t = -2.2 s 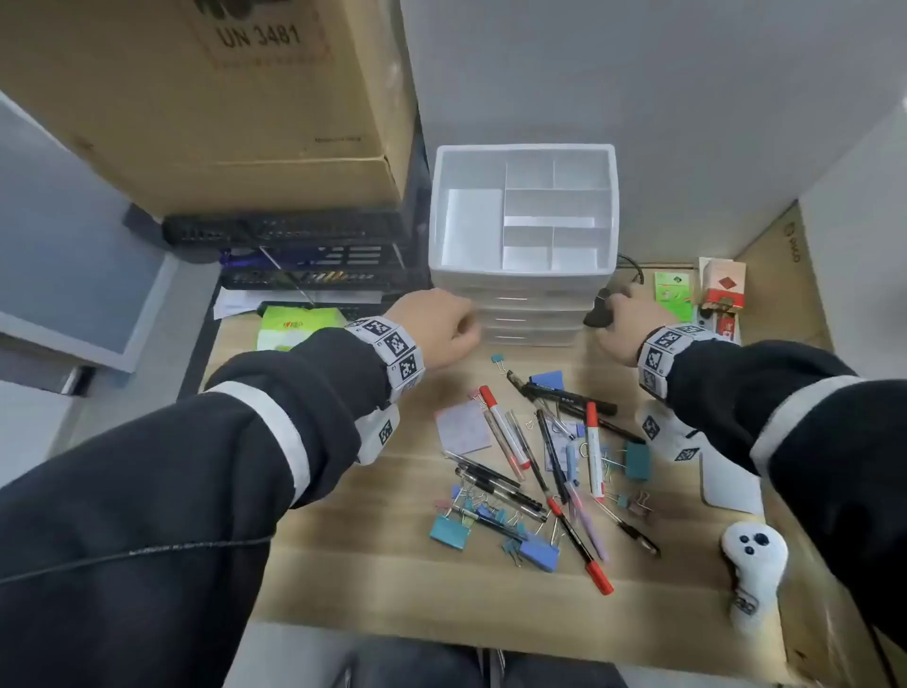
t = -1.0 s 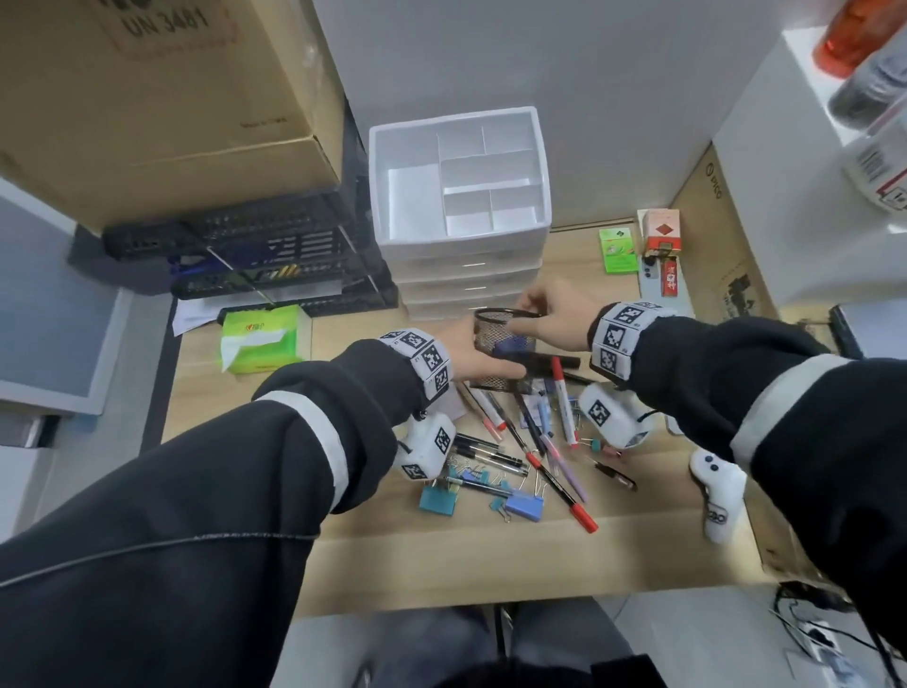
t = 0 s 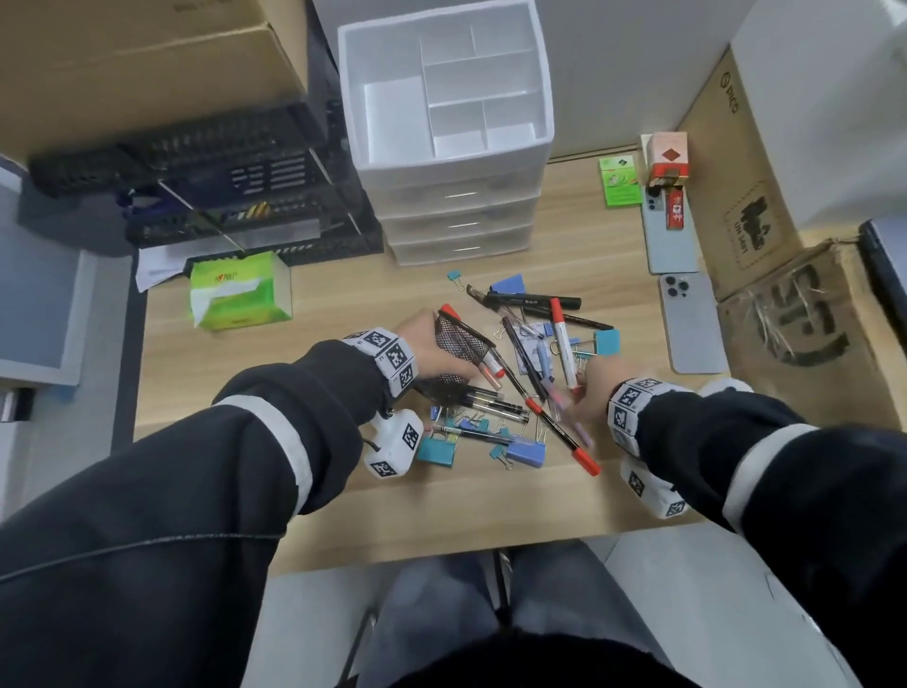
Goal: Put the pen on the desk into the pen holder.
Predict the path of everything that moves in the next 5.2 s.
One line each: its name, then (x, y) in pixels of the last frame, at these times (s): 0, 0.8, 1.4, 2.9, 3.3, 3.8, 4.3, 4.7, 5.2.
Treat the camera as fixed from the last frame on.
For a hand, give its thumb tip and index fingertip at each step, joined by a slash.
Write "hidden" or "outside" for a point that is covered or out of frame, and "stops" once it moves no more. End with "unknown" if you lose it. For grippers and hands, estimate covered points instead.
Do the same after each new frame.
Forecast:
black mesh pen holder: (453, 355) (446, 366) (440, 385) (432, 363) (437, 370) (439, 363) (443, 351) (440, 345) (432, 333)
thin red-capped pen: (563, 436) (563, 436) (556, 433) (452, 344) (457, 350) (463, 345) hidden hidden hidden
pink pen: (571, 417) hidden hidden (452, 359) (458, 368) (461, 364) hidden hidden hidden
red-capped white marker bunched with black and blue pens: (563, 342) (563, 342) (563, 342) (565, 345) (532, 355) (548, 348) (499, 286) (467, 320) (451, 322)
left hand: (479, 373)/(451, 337) (470, 386)/(436, 345) (457, 417)/(435, 362) (440, 404)/(426, 328) (444, 412)/(428, 344) (447, 408)/(436, 327) (449, 399)/(434, 327) (450, 389)/(437, 321) (443, 377)/(426, 306)
right hand: (556, 408)/(591, 411) (550, 397)/(562, 399) (541, 418)/(554, 411) (549, 359)/(571, 335) (523, 382)/(555, 345) (529, 359)/(540, 352) (474, 290)/(491, 290) (455, 325)/(470, 310) (477, 284)/(480, 271)

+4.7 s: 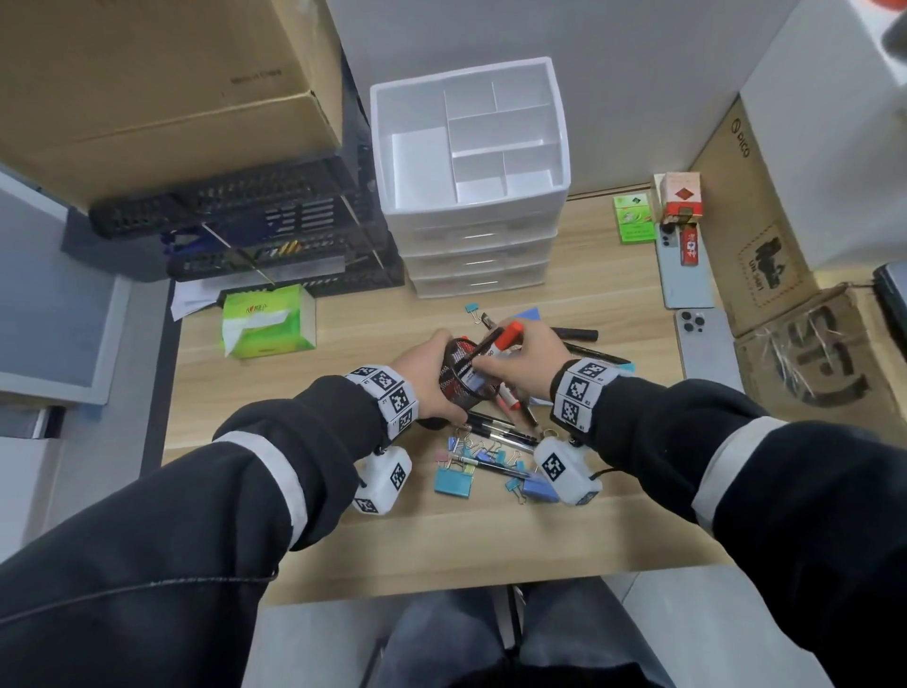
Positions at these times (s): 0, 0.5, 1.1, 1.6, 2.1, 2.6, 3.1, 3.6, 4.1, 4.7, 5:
black mesh pen holder: (459, 377) (451, 366) (402, 386) (403, 392) (432, 366) (433, 367) (414, 367) (413, 378) (407, 367) (398, 377) (404, 369)
red-capped white marker bunched with black and blue pens: (486, 355) (471, 356) (419, 374) (421, 378) hidden hidden hidden hidden hidden hidden hidden
red-capped white marker bunched with slim pens: (510, 403) (510, 403) (464, 357) (477, 345) (444, 270) (431, 335) (426, 344) (428, 349) (418, 332) (406, 342) (412, 337)
bunch of black marker and pens: (574, 336) (574, 336) (574, 336) (574, 336) (574, 336) (574, 336) (541, 331) (536, 340) (498, 328) (494, 330) (479, 314)
left hand: (468, 422)/(456, 354) (462, 409)/(445, 339) (415, 424)/(394, 359) (414, 430)/(395, 364) (444, 409)/(423, 343) (445, 410)/(425, 346) (422, 405)/(409, 342) (422, 415)/(406, 355) (416, 403)/(400, 345) (407, 412)/(389, 353) (412, 407)/(397, 346)
right hand: (474, 359)/(489, 344) (496, 320)/(498, 306) (491, 386)/(506, 368) (501, 383)/(510, 378) (448, 298)/(456, 301) (441, 329)/(448, 318) (569, 344)/(561, 319) (567, 354)/(560, 342) (507, 341)/(520, 327) (503, 345)/(516, 340) (495, 323)/(487, 313)

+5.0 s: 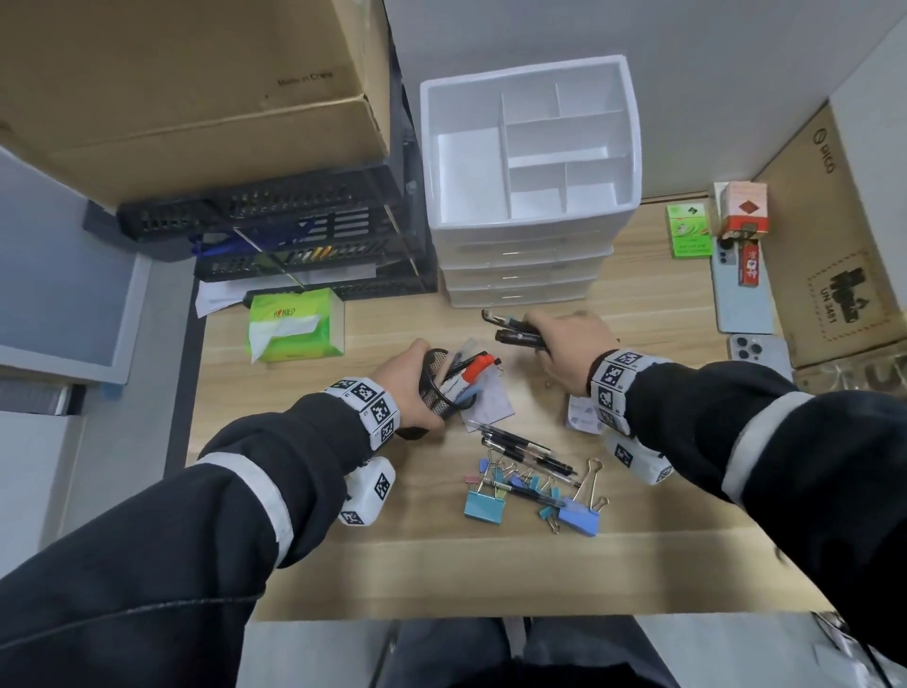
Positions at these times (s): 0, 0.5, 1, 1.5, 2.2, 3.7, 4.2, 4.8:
black mesh pen holder: (439, 387) (460, 400) (455, 411) (469, 415) (463, 416) (417, 438) (419, 436) (425, 431)
red-capped white marker bunched with slim pens: (466, 377) hidden hidden hidden hidden (446, 422) (446, 421) (453, 415)
bunch of black marker and pens: (524, 336) (486, 386) (478, 395) (481, 407) (472, 409) (456, 432) (457, 431) (463, 424)
bunch of black gel pens: (527, 452) (527, 452) (527, 452) (527, 452) (527, 452) (502, 443) (502, 443) (519, 435)
left hand: (447, 430)/(432, 361) (458, 444)/(456, 380) (457, 455)/(450, 388) (473, 458)/(467, 392) (473, 462)/(456, 390) (426, 481)/(410, 412) (425, 479)/(410, 407) (433, 475)/(416, 399)
right hand: (539, 345)/(530, 332) (505, 391)/(488, 363) (520, 387)/(483, 378) (482, 415)/(472, 398) (471, 372)/(483, 338) (524, 460)/(507, 433) (513, 448)/(513, 437) (534, 446)/(535, 444)

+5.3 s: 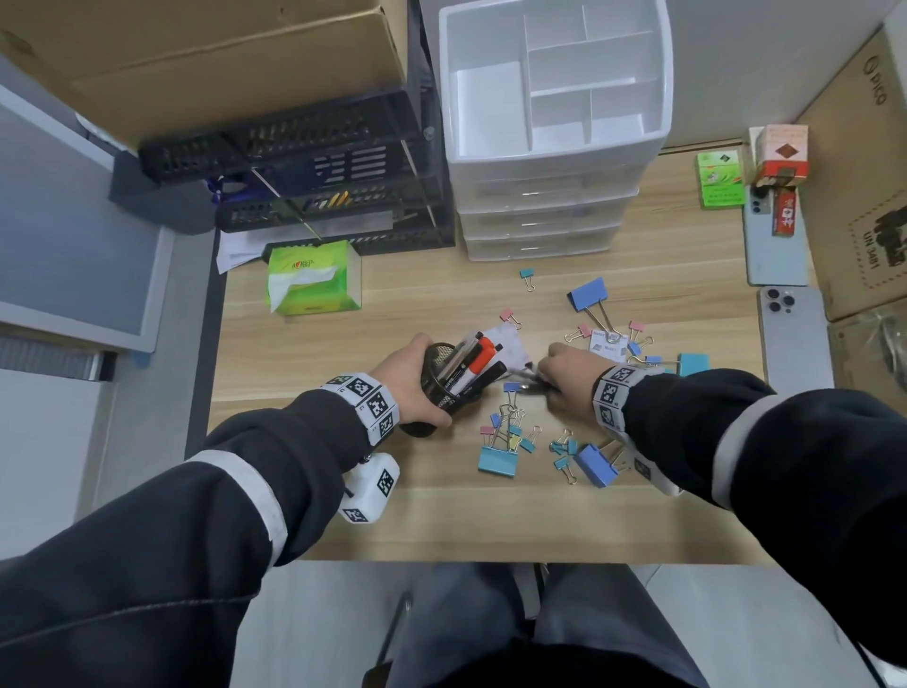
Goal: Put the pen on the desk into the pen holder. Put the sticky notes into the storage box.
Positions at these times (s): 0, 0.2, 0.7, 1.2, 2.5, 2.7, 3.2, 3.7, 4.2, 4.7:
black mesh pen holder: (445, 382) (454, 376) (474, 366) (492, 364) (507, 336) (523, 331) (556, 315) (697, 219) (666, 169) (664, 161)
red-capped white marker bunched with slim pens: (473, 366) (480, 361) (500, 349) hidden (541, 313) (555, 305) (588, 290) (738, 179) (673, 138) hidden
bunch of black marker and pens: (483, 379) (491, 374) (510, 361) hidden hidden hidden hidden hidden hidden hidden
bunch of black gel pens: (536, 382) (560, 345) (566, 264) (522, 323) (529, 307) (546, 300) (586, 275) hidden hidden hidden
left hand: (453, 423)/(434, 353) (461, 419)/(442, 347) (483, 412)/(460, 341) (502, 411)/(486, 335) (519, 379)/(501, 315) (537, 381)/(518, 315) (570, 362)/(550, 299) (500, 288)/(478, 259) (487, 245)/(462, 232) (482, 245)/(460, 236)
right hand: (546, 388)/(549, 388) (557, 353)/(560, 347) (542, 260)/(550, 263) (492, 325)/(505, 321) (522, 335)/(534, 320) (518, 357)/(520, 321) (555, 335)/(571, 291) (672, 233)/(731, 187) (635, 194)/(679, 153) (645, 200)/(694, 167)

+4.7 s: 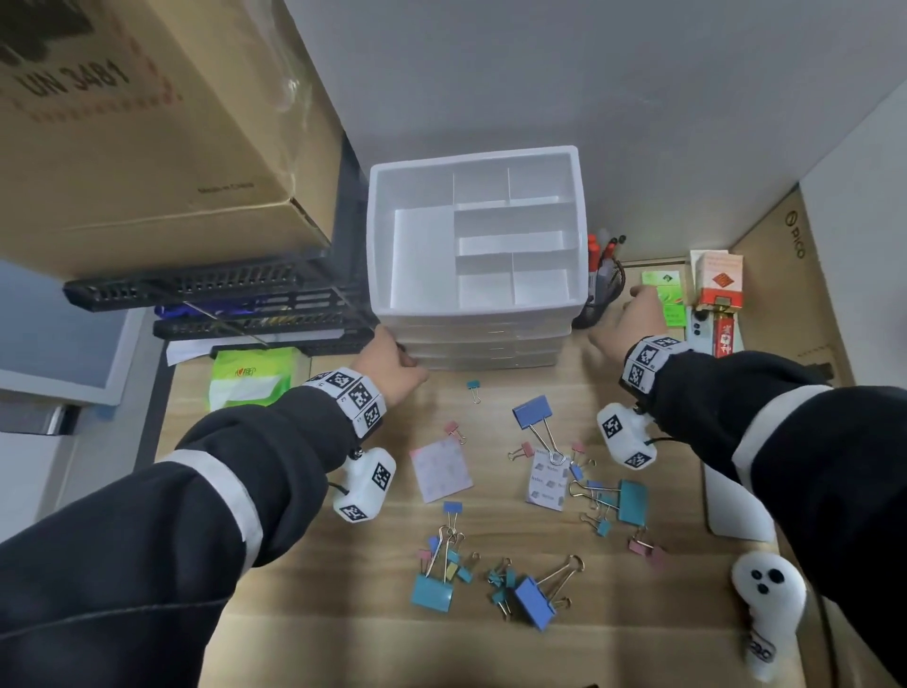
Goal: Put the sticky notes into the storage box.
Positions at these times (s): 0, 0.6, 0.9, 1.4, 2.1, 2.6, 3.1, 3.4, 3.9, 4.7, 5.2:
pink sticky note pad: (439, 468) (449, 469) (453, 464) (449, 483) (432, 494) (451, 462) (462, 475) (452, 457) (418, 343) (418, 230) (406, 239)
small sticky note pad with printed backing: (548, 479) (545, 478) (542, 479) (541, 476) (515, 497) (468, 481) (473, 480) (461, 462) (429, 349) (432, 234) (422, 248)
left hand: (422, 369)/(402, 355) (446, 485)/(425, 434) (437, 494)/(429, 442) (428, 484)/(425, 476) (406, 497)/(405, 487) (430, 499)/(448, 462) (464, 494)/(465, 479) (448, 473)/(451, 471) (406, 368)/(417, 355) (382, 303)/(382, 288) (379, 298)/(380, 286)
right hand: (586, 325)/(634, 292) (545, 489)/(542, 452) (541, 494)/(532, 450) (540, 508)/(544, 455) (523, 490)/(522, 483) (482, 487)/(484, 469) (468, 475)/(483, 464) (464, 443)/(466, 437) (429, 325)/(416, 318) (424, 199)/(408, 192) (414, 256)/(414, 246)

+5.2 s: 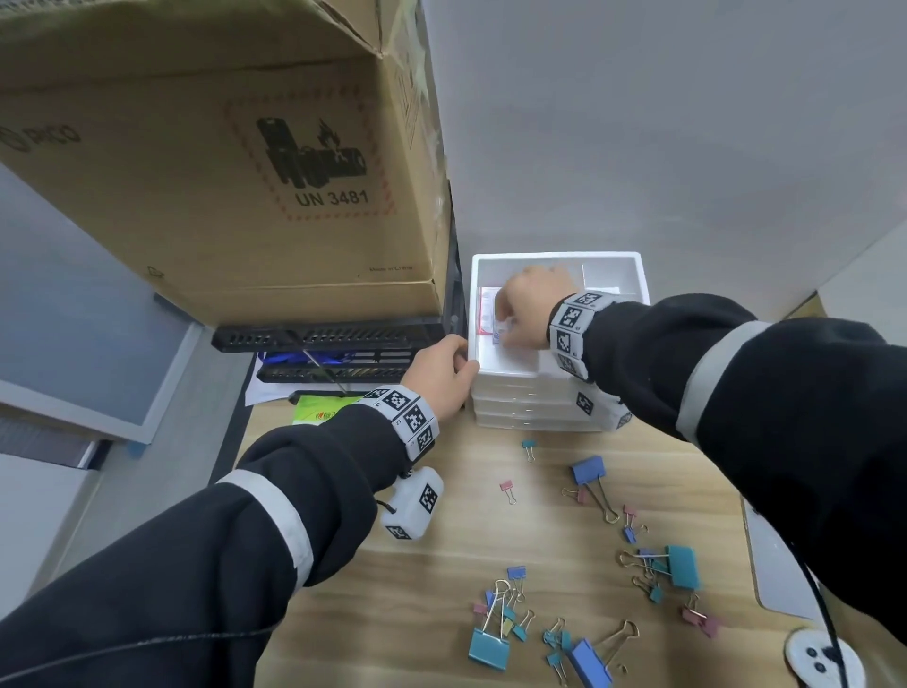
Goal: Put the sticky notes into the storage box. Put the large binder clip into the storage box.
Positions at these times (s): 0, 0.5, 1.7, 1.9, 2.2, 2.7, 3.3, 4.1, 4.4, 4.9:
small sticky note pad with printed backing: (505, 321) (503, 305) (513, 304) stops
large teal binder clip: (489, 648) (489, 648) (489, 648) (495, 658) (498, 659) (475, 614) (475, 610) (502, 560) (471, 522) (468, 516)
large teal binder clip: (682, 566) (682, 566) (682, 566) (668, 569) (647, 573) (611, 580) (595, 628) (573, 534) hidden hidden
large blue binder clip: (590, 664) (590, 664) (590, 664) (590, 664) (590, 664) (590, 664) (584, 664) (530, 573) (487, 547) (489, 540)
left hand: (473, 358)/(471, 349) (472, 359)/(470, 350) (501, 623)/(478, 613) (528, 667)/(491, 631) (525, 670)/(496, 628) (490, 609)/(482, 616) (503, 601)/(493, 622) (538, 575)/(521, 569) (498, 544)/(488, 539) (496, 542)/(483, 529)
right hand: (503, 327)/(501, 319) (528, 312)/(517, 321) (647, 551)/(657, 539) (659, 580)/(661, 534) (648, 576)/(650, 548) (612, 582)/(613, 590) (616, 636)/(604, 633) (574, 549)/(571, 544) (585, 488)/(596, 484) (596, 493)/(592, 476)

